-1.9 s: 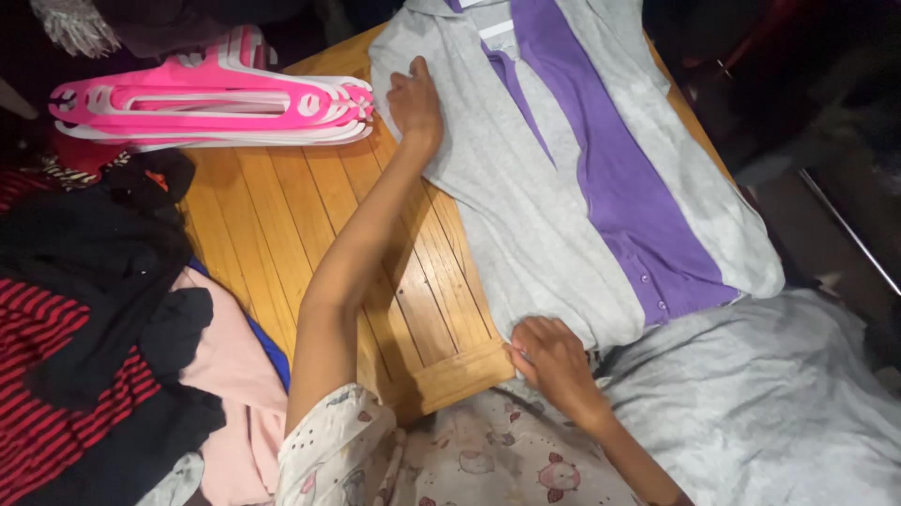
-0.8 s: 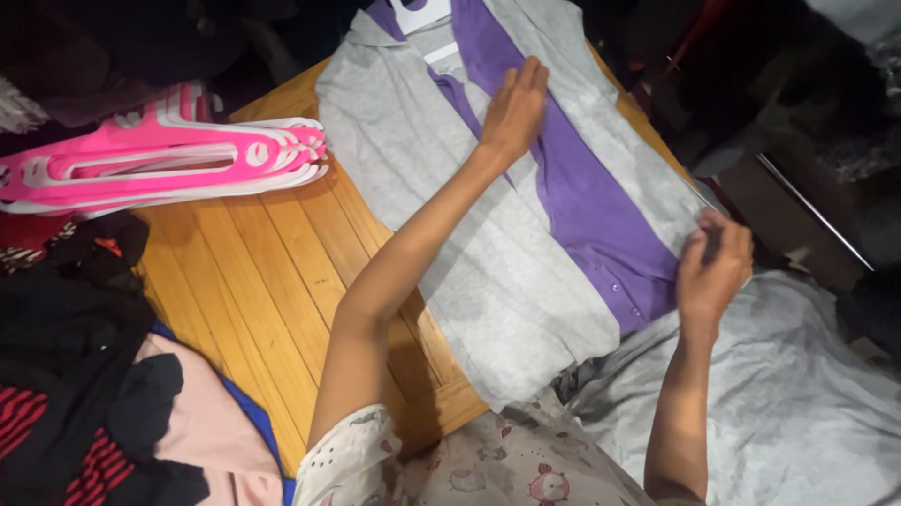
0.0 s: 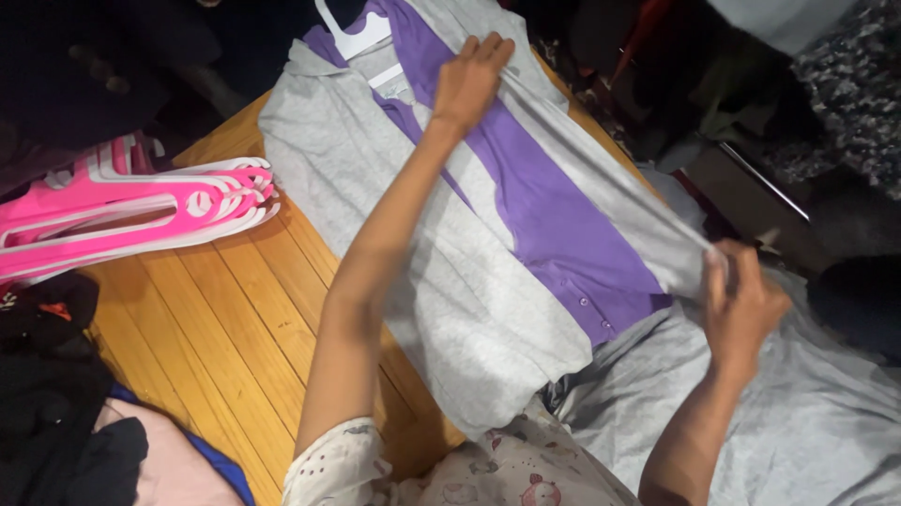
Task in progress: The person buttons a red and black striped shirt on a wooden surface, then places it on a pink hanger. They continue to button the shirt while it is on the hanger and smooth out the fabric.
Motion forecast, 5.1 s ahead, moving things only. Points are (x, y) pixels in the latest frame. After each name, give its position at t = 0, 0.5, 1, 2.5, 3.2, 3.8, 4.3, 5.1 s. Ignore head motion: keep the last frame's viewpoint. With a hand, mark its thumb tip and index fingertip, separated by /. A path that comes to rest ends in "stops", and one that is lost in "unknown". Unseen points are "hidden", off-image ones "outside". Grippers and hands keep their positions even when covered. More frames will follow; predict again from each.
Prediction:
gray hooded top with purple lining: (479, 211) (475, 215) (477, 212) (482, 204) (482, 204) (500, 207) (467, 175) (467, 175)
left hand: (482, 68)/(504, 52) (408, 105)/(434, 97) (477, 97)/(470, 61) (433, 36)/(409, 4) (446, 221)/(431, 207) (448, 317)/(428, 260) (437, 339)/(411, 278) (59, 494)/outside
right hand: (715, 253)/(718, 253) (619, 339)/(604, 339) (675, 275)/(683, 276) (521, 219)/(544, 147) (495, 216)/(490, 205) (505, 197)/(491, 190) (449, 245)/(449, 200) (142, 419)/(91, 398)

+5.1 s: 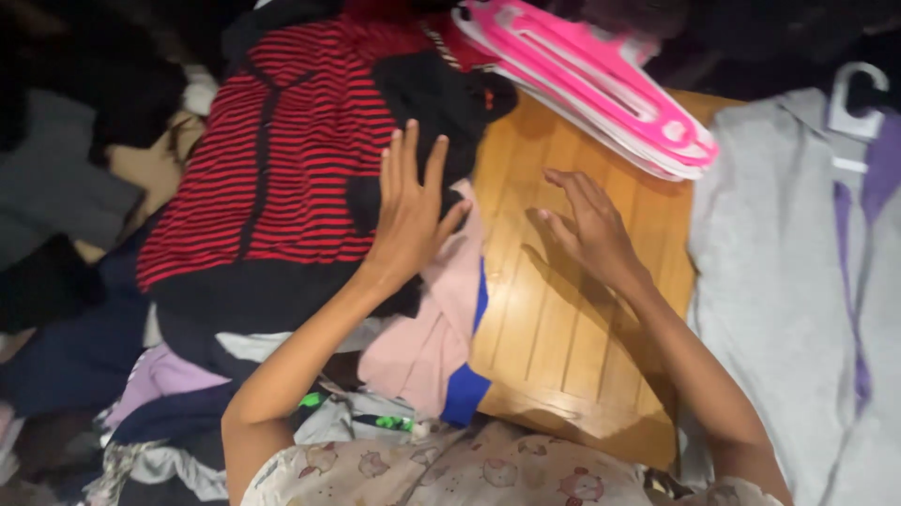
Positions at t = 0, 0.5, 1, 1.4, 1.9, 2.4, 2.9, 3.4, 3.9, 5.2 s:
red and black striped shirt: (310, 176) (310, 176) (322, 180) (323, 174) (333, 183) (388, 186) (482, 213) (592, 279) (564, 283) (557, 267)
left hand: (466, 206)/(443, 139) (331, 179)/(293, 151) (305, 165)/(306, 167) (315, 170)/(321, 187) (444, 227)/(447, 237) (524, 257)/(522, 256) (660, 310)/(661, 303) (712, 370)/(701, 376) (493, 216)/(483, 205) (531, 253)/(532, 231)
right hand: (543, 215)/(545, 174) (459, 156)/(478, 124) (470, 132)/(473, 108) (456, 137)/(483, 107) (458, 173)/(483, 153) (544, 185)/(543, 135) (694, 240)/(699, 189) (823, 326)/(841, 281) (735, 262)/(760, 243) (619, 294)/(615, 295)

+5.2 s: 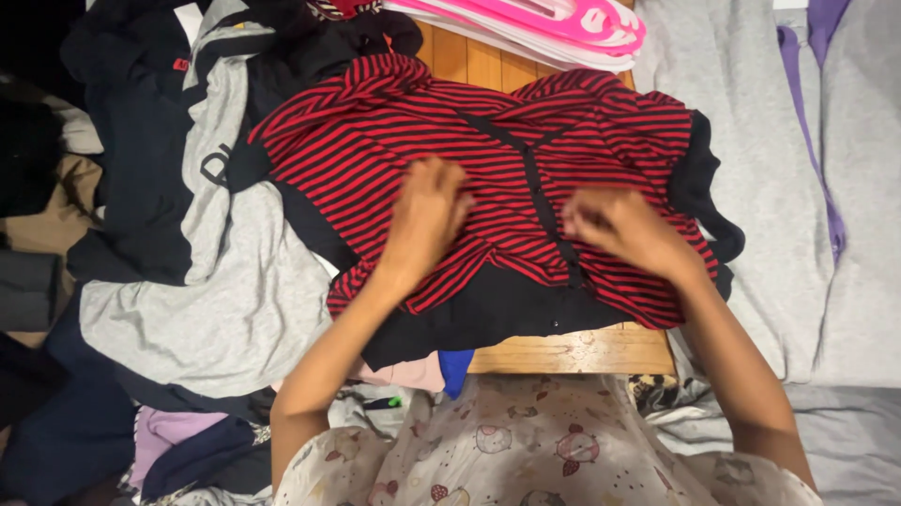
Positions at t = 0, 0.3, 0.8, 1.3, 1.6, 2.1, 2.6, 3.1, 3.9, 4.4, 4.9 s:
left hand: (470, 204)/(464, 180) (491, 324)/(484, 296) (477, 258)/(474, 250) (500, 330)/(498, 310) (524, 278)/(505, 274) (516, 156)/(510, 148) (516, 162)/(515, 159) (517, 161)/(516, 159) (505, 159)/(514, 144) (498, 143)/(466, 76) (517, 160)/(511, 155)
right hand: (567, 224)/(564, 226) (594, 324)/(583, 299) (606, 242)/(606, 232) (674, 257)/(666, 260) (609, 270)/(592, 261) (533, 148)/(533, 141) (529, 158)/(528, 150) (531, 157)/(533, 149) (525, 155)/(520, 144) (520, 156)/(525, 137) (521, 156)/(527, 144)

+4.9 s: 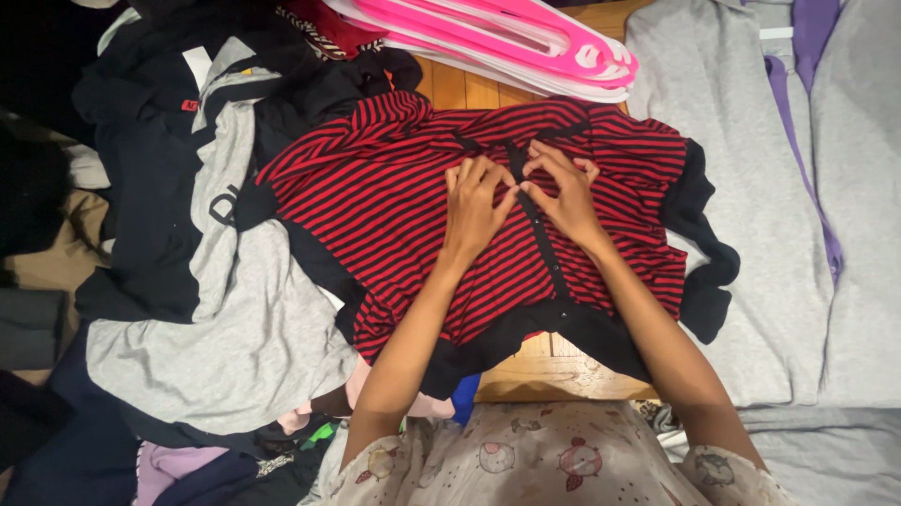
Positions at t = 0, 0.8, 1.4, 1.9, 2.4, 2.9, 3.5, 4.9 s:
red and black striped shirt: (496, 229) (497, 232) (496, 233) (497, 231) (496, 232) (497, 233) (488, 228) (483, 216)
left hand: (516, 191)/(510, 187) (520, 191)/(515, 190) (517, 191)/(514, 191) (520, 193)/(510, 194) (515, 194)/(521, 163) (509, 187)/(506, 179) (481, 164)/(478, 149) (513, 207)/(513, 199)
right hand: (520, 186)/(526, 175) (523, 183)/(525, 180) (523, 182)/(526, 181) (520, 186)/(525, 183) (519, 186)/(523, 183) (520, 192)/(520, 189) (559, 219)/(557, 200) (520, 196)/(526, 193)

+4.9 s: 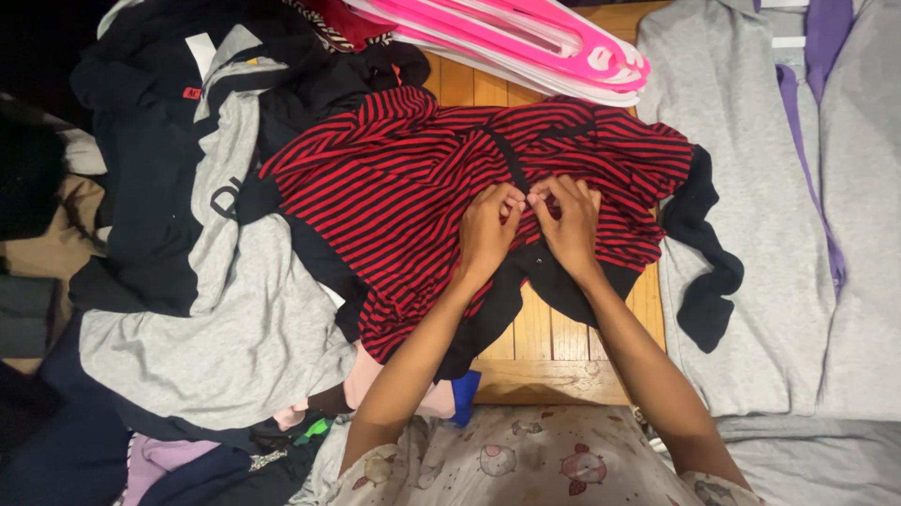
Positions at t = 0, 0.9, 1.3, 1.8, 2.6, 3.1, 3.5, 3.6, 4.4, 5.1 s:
left hand: (520, 210)/(521, 202) (523, 209)/(517, 207) (522, 211)/(521, 204) (525, 206)/(518, 202) (528, 231)/(523, 221) (526, 230)/(525, 222) (531, 225)/(527, 224) (530, 226)/(524, 225) (527, 226)/(531, 196) (471, 189)/(458, 170)
right hand: (528, 199)/(534, 196) (526, 202)/(532, 200) (527, 202)/(530, 201) (538, 197)/(543, 189) (537, 215)/(543, 206) (536, 219)/(542, 215) (537, 221)/(542, 217) (536, 222)/(542, 218) (537, 220)/(541, 215) (543, 269)/(547, 254)

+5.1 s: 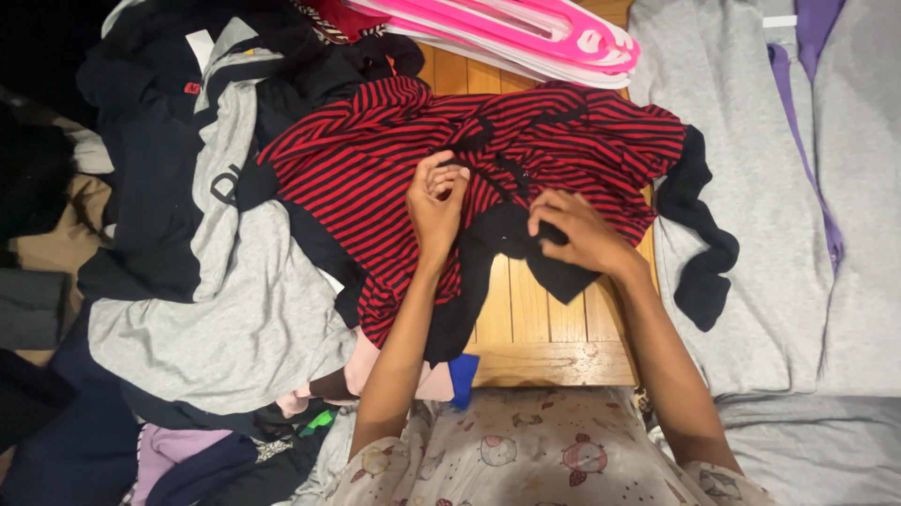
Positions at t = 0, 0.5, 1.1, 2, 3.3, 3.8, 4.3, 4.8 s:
left hand: (465, 173)/(452, 155) (521, 212)/(486, 136) (532, 218)/(528, 217) (528, 220)/(524, 216) (469, 175)/(471, 162) (507, 212)/(499, 153) (531, 217)/(533, 208) (528, 216)/(526, 212)
right hand: (537, 250)/(540, 234) (575, 215)/(568, 224) (543, 215)/(543, 211) (539, 218)/(537, 218) (526, 248)/(534, 225) (551, 207)/(555, 198) (541, 203)/(538, 193) (534, 205)/(533, 197)

